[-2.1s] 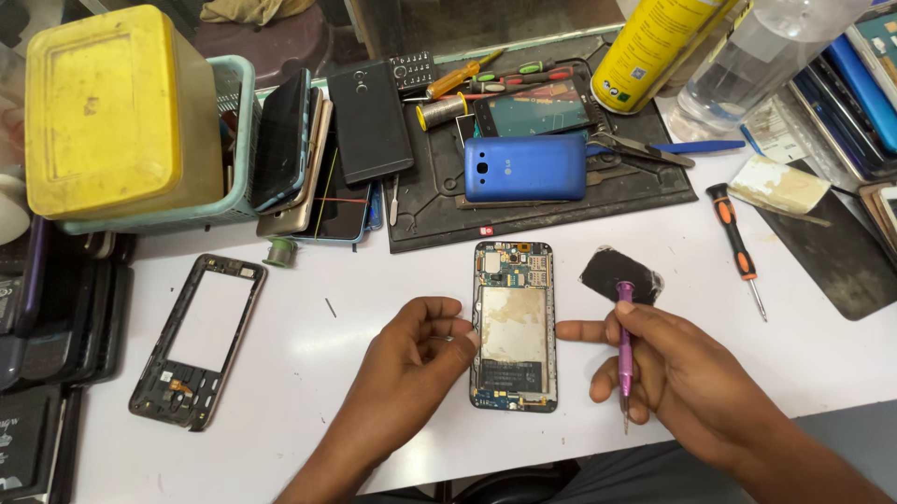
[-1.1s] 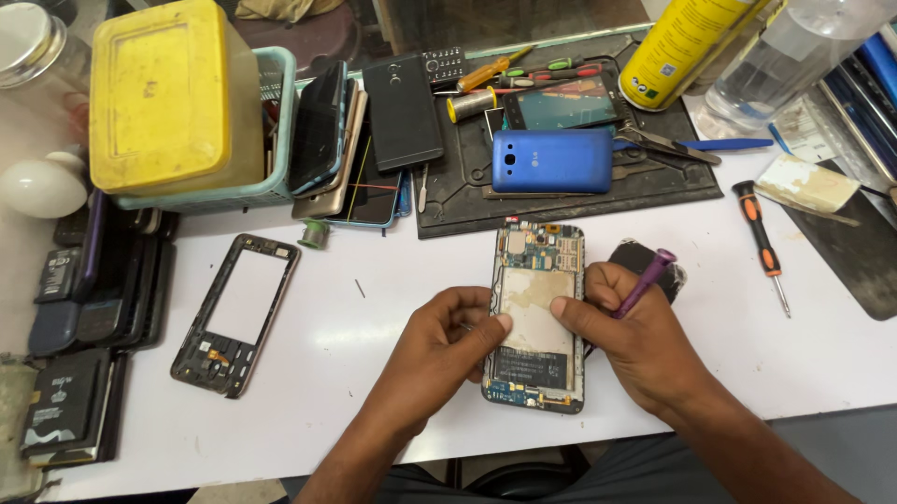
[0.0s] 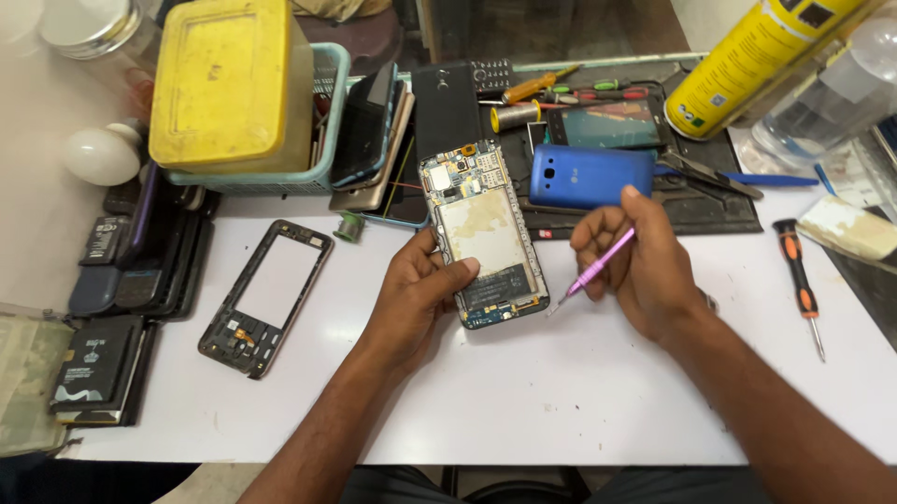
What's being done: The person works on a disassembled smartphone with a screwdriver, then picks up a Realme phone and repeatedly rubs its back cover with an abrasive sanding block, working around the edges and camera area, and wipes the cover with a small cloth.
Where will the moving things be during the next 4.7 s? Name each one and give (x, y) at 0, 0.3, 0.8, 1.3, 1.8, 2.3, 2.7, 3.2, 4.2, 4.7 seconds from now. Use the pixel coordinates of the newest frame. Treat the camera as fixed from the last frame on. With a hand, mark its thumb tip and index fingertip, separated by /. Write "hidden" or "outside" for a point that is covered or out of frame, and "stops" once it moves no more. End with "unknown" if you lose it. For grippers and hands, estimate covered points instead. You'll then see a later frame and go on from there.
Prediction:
disassembled smartphone with exposed circuit board: (484, 235) (482, 231) (496, 232) (529, 236) (523, 242) (502, 286) (501, 301) (505, 303) (499, 298) (506, 287)
black phone housing frame: (266, 298) (266, 298) (266, 298) (266, 298) (266, 298) (286, 278) (300, 285) (484, 287) (494, 315) (498, 299)
purple precision screwdriver: (596, 267) (594, 286) (611, 298) (608, 283) (595, 268) (572, 290) (568, 299) (568, 291) (570, 285) (578, 277)
left hand: (472, 264)/(476, 231) (470, 256)/(471, 221) (484, 268)/(488, 221) (510, 276)/(511, 235) (414, 267)/(396, 241) (321, 303)/(256, 277) (318, 305)/(249, 264) (475, 292)/(435, 266) (424, 324)/(443, 269) (454, 342)/(429, 313)
right hand: (633, 185)/(579, 239) (585, 240)/(584, 284) (571, 260)/(583, 297) (569, 293)/(563, 276) (564, 274)/(558, 278) (543, 308)/(534, 307) (536, 317)/(533, 316) (534, 306)/(530, 293) (535, 301)/(538, 298) (544, 290)/(550, 295)

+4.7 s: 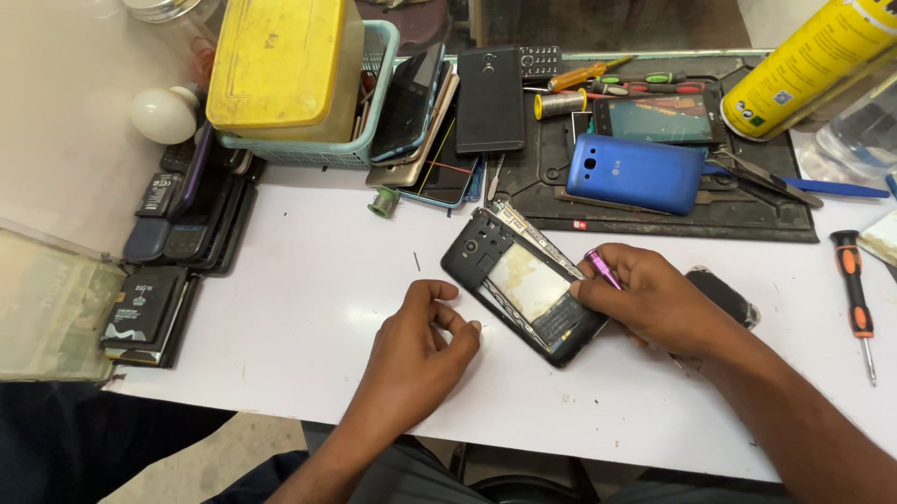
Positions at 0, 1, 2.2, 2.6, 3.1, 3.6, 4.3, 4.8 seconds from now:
disassembled smartphone with exposed circuit board: (533, 279) (517, 281) (523, 283) (436, 295) (292, 290) (284, 286) (263, 299) (263, 299)
black phone housing frame: (523, 287) (516, 282) (521, 283) (434, 295) (292, 290) (283, 282) (259, 299) (259, 299)
purple precision screwdriver: (608, 276) (587, 278) (587, 276) (593, 259) (594, 262) (599, 261) (639, 302) (611, 250)
left hand: (475, 327)/(452, 296) (464, 269)/(481, 267) (479, 269)/(492, 262) (400, 275)/(415, 258) (266, 251)/(272, 245) (321, 285)/(241, 238) (416, 265)/(378, 219) (604, 270)/(594, 258)
right hand: (572, 285)/(577, 291) (563, 288)/(563, 307) (566, 282)/(570, 311) (579, 262)/(570, 286) (575, 270)/(573, 292) (579, 269)/(580, 291) (625, 231)/(589, 264) (635, 232)/(616, 241)

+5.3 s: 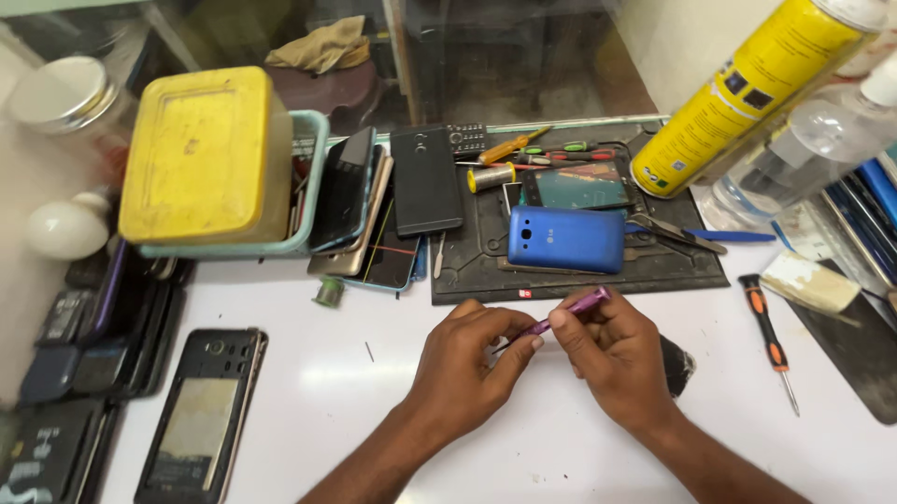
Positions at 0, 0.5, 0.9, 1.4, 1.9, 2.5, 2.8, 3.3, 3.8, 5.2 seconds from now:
purple precision screwdriver: (552, 321) (542, 333) (535, 316) (560, 315) (562, 312) (556, 316) (577, 309) (673, 314) (688, 298) (642, 310)
dark purple Realme phone: (108, 288) (108, 288) (108, 288) (108, 288) (108, 288) (112, 243) (24, 306) (450, 373) (542, 402) (528, 383)
small black abrasive pad: (674, 365) (674, 365) (674, 365) (674, 365) (674, 365) (674, 365) (674, 365) (650, 357) (708, 329) (721, 332)
left hand: (532, 344)/(530, 330) (509, 367)/(509, 337) (491, 347)/(491, 327) (525, 332)/(514, 303) (430, 293)/(420, 270) (122, 283)/(105, 280) (32, 378)/(4, 372) (396, 408)/(390, 378) (472, 426)/(490, 400) (470, 402)/(494, 378)
right hand: (560, 319)/(560, 317) (516, 344)/(517, 343) (514, 325)/(510, 311) (564, 308)/(561, 315) (567, 302)/(567, 311) (559, 308)/(557, 310) (577, 295)/(570, 295) (632, 345)/(663, 310) (680, 327)/(682, 290) (554, 428)/(535, 321)

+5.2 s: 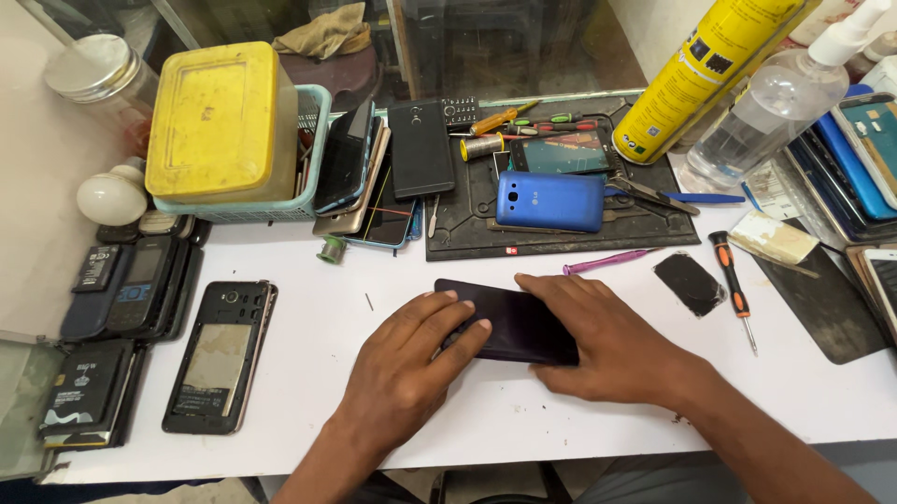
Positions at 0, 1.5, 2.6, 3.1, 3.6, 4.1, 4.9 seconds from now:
dark purple Realme phone: (510, 323) (527, 298) (517, 305) (516, 287) (477, 331) (483, 339) (489, 342)
left hand: (460, 348)/(481, 323) (454, 308)/(481, 245) (440, 318)/(472, 253) (504, 283)/(482, 206) (476, 265)/(500, 221) (491, 274)/(504, 225) (501, 275)/(504, 228)
right hand: (539, 375)/(522, 279) (545, 356)/(542, 260) (538, 362)/(531, 269) (514, 352)/(521, 282) (534, 240)/(525, 224) (534, 225)/(530, 224) (534, 223)/(526, 229)

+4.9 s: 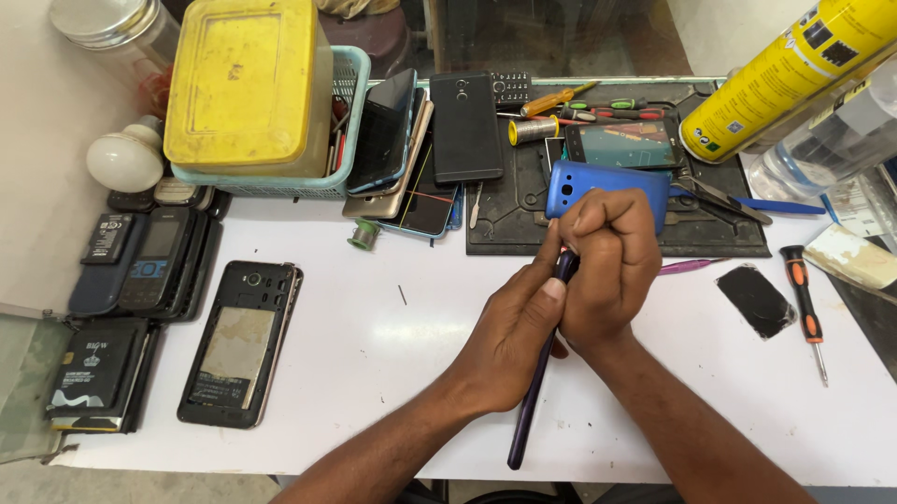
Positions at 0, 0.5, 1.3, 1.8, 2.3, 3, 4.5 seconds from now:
dark purple Realme phone: (541, 358) (535, 361) (536, 357) (544, 360) (538, 344) (534, 303) (518, 293)
left hand: (552, 280)/(552, 225) (544, 278)/(558, 235) (542, 277)/(559, 230) (560, 287)/(569, 241) (526, 257)/(577, 268) (505, 239)/(537, 248) (525, 262)/(555, 270)
right hand: (593, 224)/(583, 231) (591, 226)/(582, 229) (584, 220)/(576, 221) (608, 227)/(606, 229) (606, 195)/(603, 185) (553, 344)/(556, 362) (588, 357)/(587, 349)

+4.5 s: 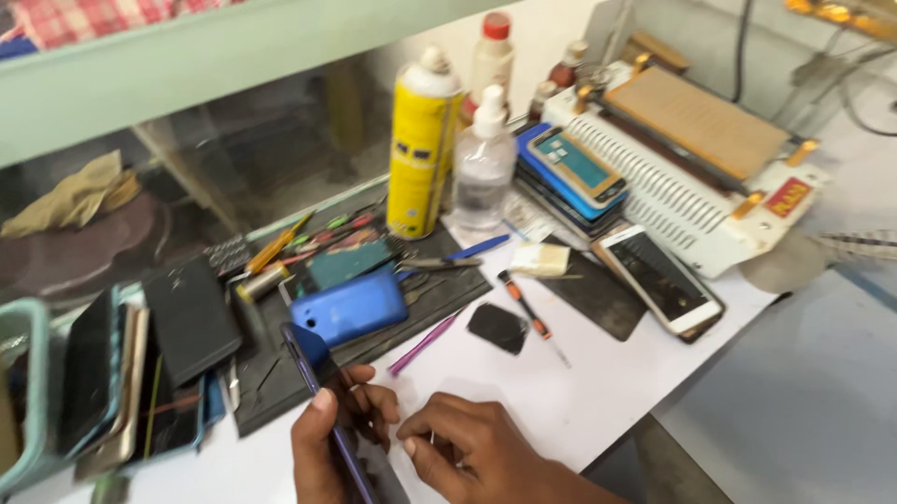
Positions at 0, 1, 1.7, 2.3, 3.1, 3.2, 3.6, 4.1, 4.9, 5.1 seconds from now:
dark purple Realme phone: (338, 420) (407, 418) (343, 446) (312, 448) (293, 447) (303, 451) (331, 444) (331, 435) (289, 438) (288, 435)
left hand: (323, 392)/(368, 373) (402, 406)/(391, 365) (323, 431)/(351, 386) (285, 432)/(329, 387) (264, 427)/(326, 391) (267, 427)/(328, 391) (296, 411)/(347, 379) (290, 405)/(345, 377) (267, 415)/(325, 389) (265, 416)/(322, 388)
right hand: (410, 447)/(409, 439) (461, 410)/(462, 410) (455, 405)/(458, 411) (399, 392)/(398, 381) (394, 399)/(394, 380) (397, 397)/(397, 380) (412, 391)/(410, 371) (418, 383)/(416, 367) (398, 392)/(401, 385) (398, 394)/(400, 385)

